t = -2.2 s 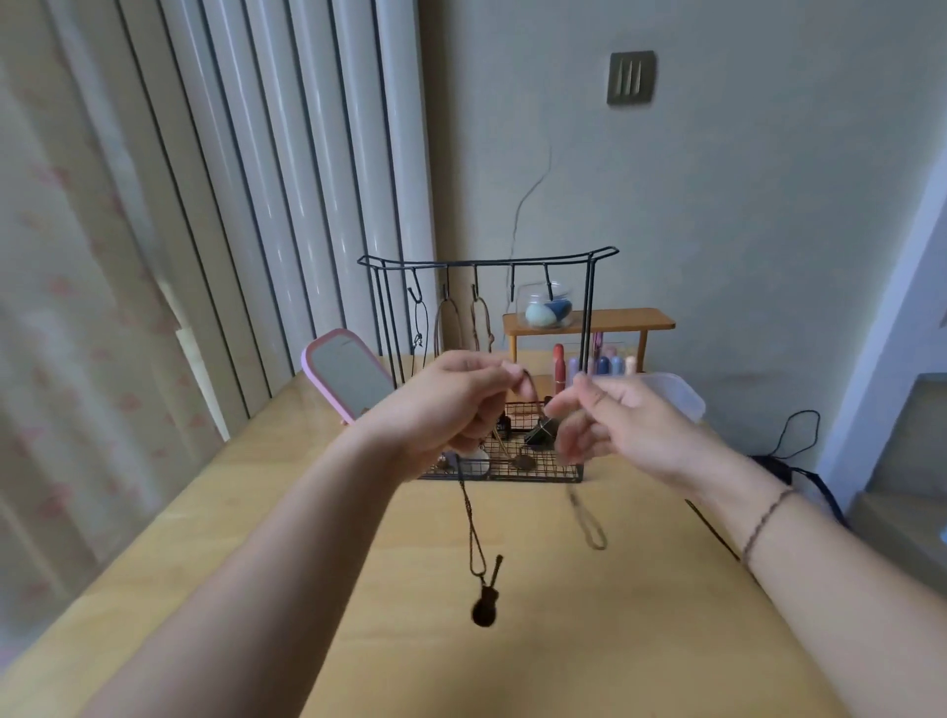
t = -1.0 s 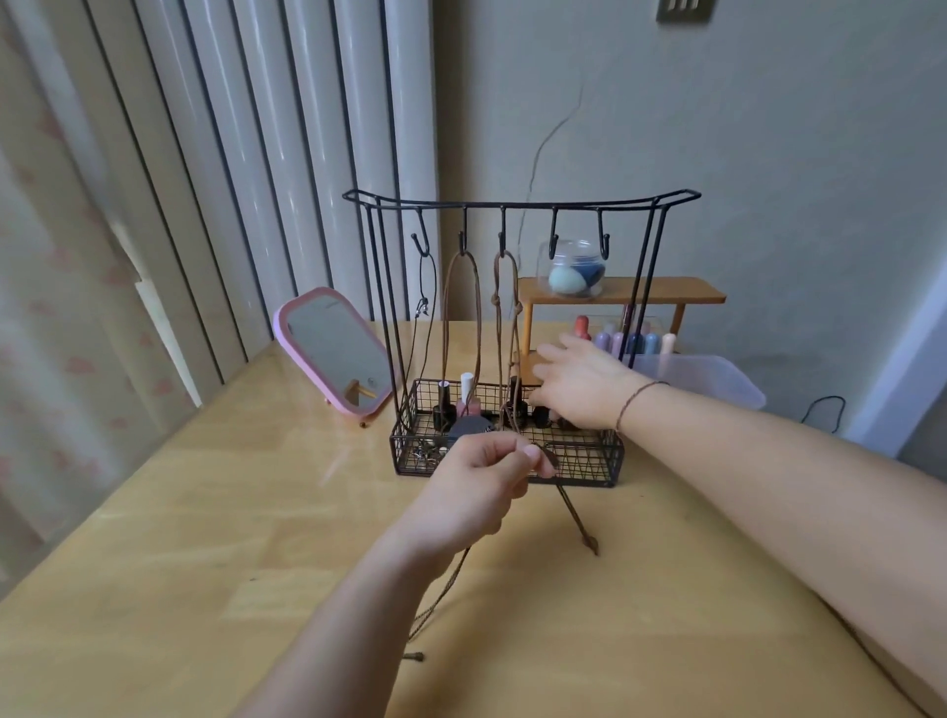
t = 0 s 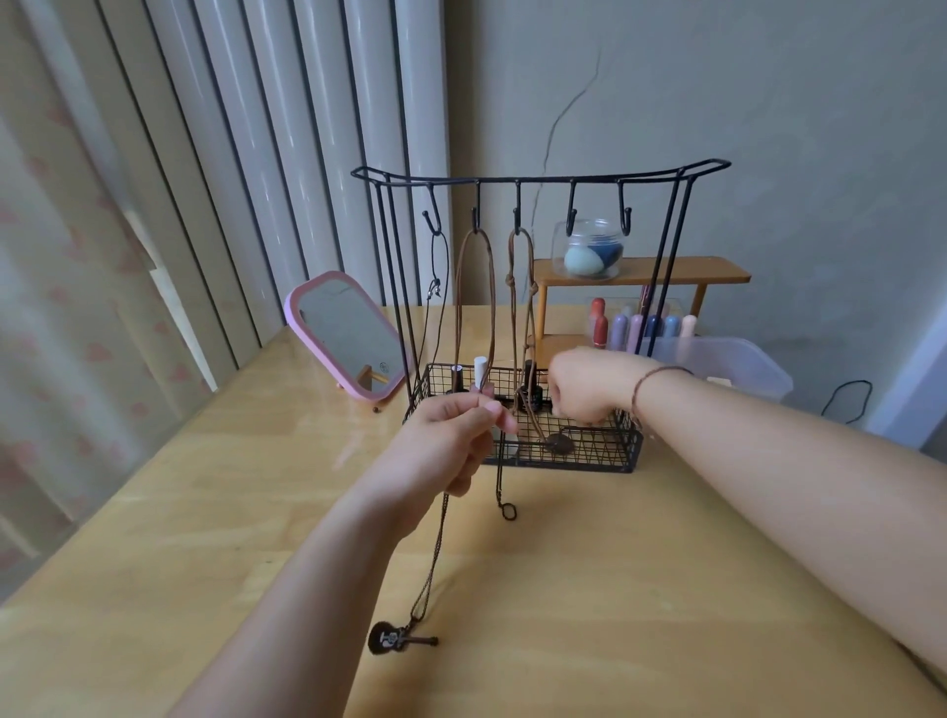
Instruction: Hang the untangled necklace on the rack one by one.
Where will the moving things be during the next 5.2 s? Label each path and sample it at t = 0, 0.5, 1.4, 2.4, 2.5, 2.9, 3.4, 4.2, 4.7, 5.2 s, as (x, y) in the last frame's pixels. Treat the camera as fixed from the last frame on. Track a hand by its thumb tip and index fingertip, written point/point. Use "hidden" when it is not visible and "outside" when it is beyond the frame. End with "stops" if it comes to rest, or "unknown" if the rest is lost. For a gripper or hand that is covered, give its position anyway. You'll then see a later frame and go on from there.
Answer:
dark cord necklace with guitar pendant: (442, 518) (442, 509) (684, 324) (576, 302) (564, 305) (591, 299) (629, 325) (583, 185) (577, 212) (589, 221)
left hand: (495, 403)/(516, 433) (490, 397)/(512, 422) (591, 489)/(610, 496) (568, 432)/(575, 453) (560, 445)/(572, 467) (570, 490)/(568, 521) (490, 482)/(472, 502) (469, 439)/(463, 479) (503, 446)/(493, 482) (498, 451)/(489, 492)
right hand: (560, 401)/(560, 406) (541, 432)/(531, 428) (756, 218)/(765, 224) (560, 100)/(581, 135) (539, 123)/(564, 152) (568, 14)/(621, 63) (722, 192)/(741, 184) outside (645, 11)/outside (649, 35)/outside

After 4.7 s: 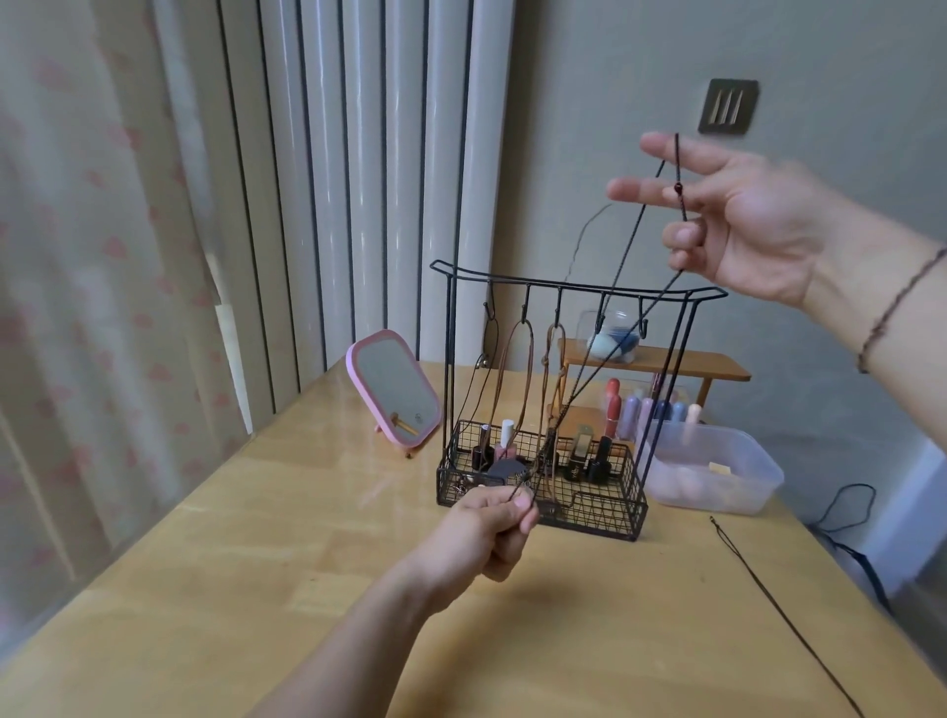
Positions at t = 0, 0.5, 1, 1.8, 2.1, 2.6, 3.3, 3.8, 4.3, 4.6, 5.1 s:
dark cord necklace with guitar pendant: (607, 326) (615, 333) (635, 427) (601, 355) (619, 322) (610, 347) (618, 314) (607, 331) (600, 344) (601, 363) (591, 385)
left hand: (530, 499)/(521, 528) (524, 504)/(517, 536) (491, 509)/(474, 531) (488, 468)/(493, 507) (507, 485)/(518, 513) (523, 495)/(531, 528) (594, 454)/(614, 455) (592, 455)/(577, 465) (599, 470)/(574, 469) (593, 476)/(577, 471) (586, 473)/(577, 472)
right hand: (664, 202)/(637, 146) (666, 217)/(662, 175) (731, 341)/(776, 372) (669, 313)/(642, 213) (704, 238)/(650, 176) (642, 154)/(657, 173) (620, 151)/(629, 169) (601, 168)/(614, 187) (590, 200)/(602, 220) (586, 234)/(595, 254) (590, 281)/(603, 292)

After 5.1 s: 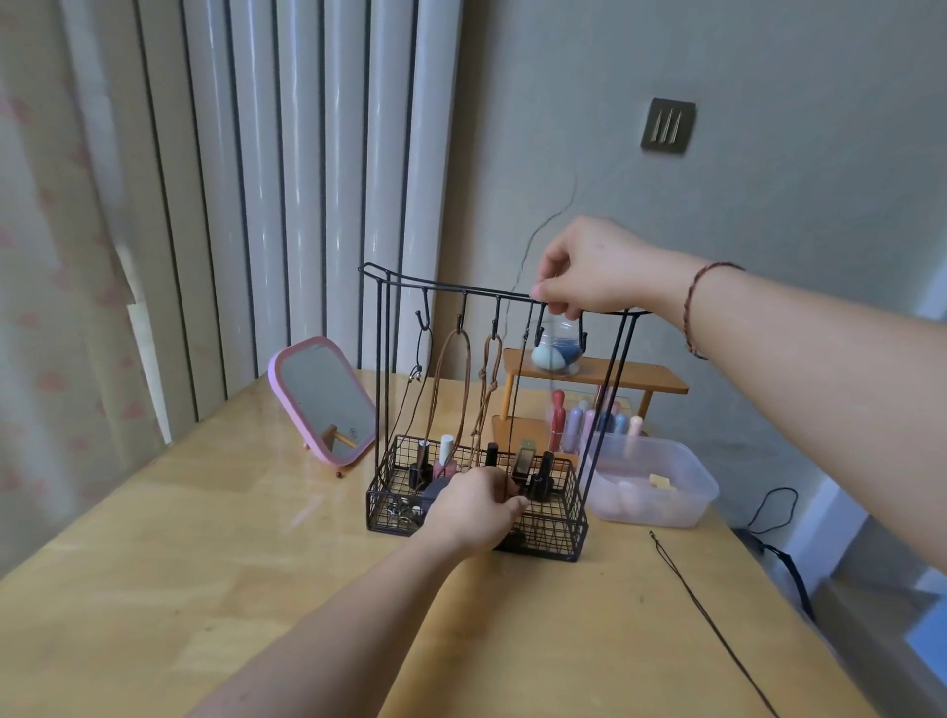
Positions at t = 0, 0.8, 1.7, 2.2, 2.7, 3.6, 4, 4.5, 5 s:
dark cord necklace with guitar pendant: (530, 400) (522, 429) stops
dark cord necklace with small metal pendant: (715, 626) (715, 626) (728, 579) (614, 525) (578, 615) (512, 556) (550, 440) (568, 469) (558, 494)
left hand: (526, 492)/(517, 490) (541, 544)/(562, 544) (794, 714)/outside (594, 649)/(611, 639) (547, 590)/(575, 641) (379, 541)/(391, 575) (492, 537)/(498, 577) (542, 580)/(537, 603) (570, 635)/(555, 631)
right hand: (529, 291)/(542, 302) (673, 599)/(717, 616) (734, 427)/(739, 449) (687, 443)/(680, 452) (585, 521)/(594, 553) (678, 619)/(683, 651) (599, 292)/(597, 319) (592, 308)/(610, 347) (548, 552)/(545, 578)

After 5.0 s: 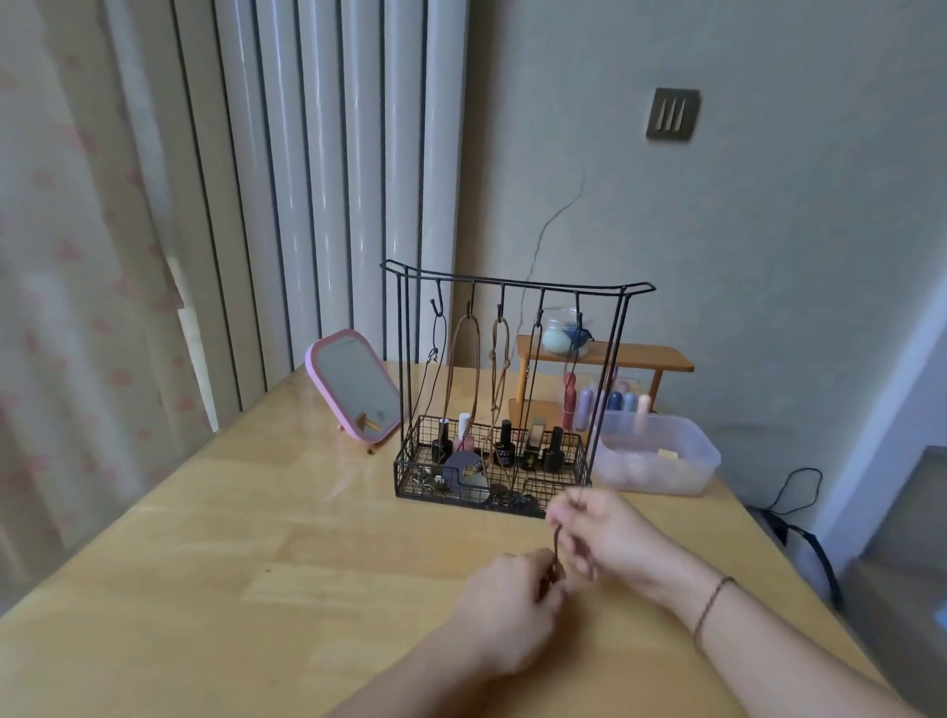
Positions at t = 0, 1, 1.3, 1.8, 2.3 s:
dark cord necklace with small metal pendant: (562, 459) (563, 415) stops
left hand: (572, 577)/(560, 575) (531, 570)/(538, 576) (505, 530)/(513, 532) (484, 548)/(496, 545) (491, 553)/(499, 556)
right hand: (553, 509)/(551, 530) (579, 463)/(580, 454) (551, 470)/(575, 451) (551, 412)/(552, 419) (529, 466)/(565, 502)

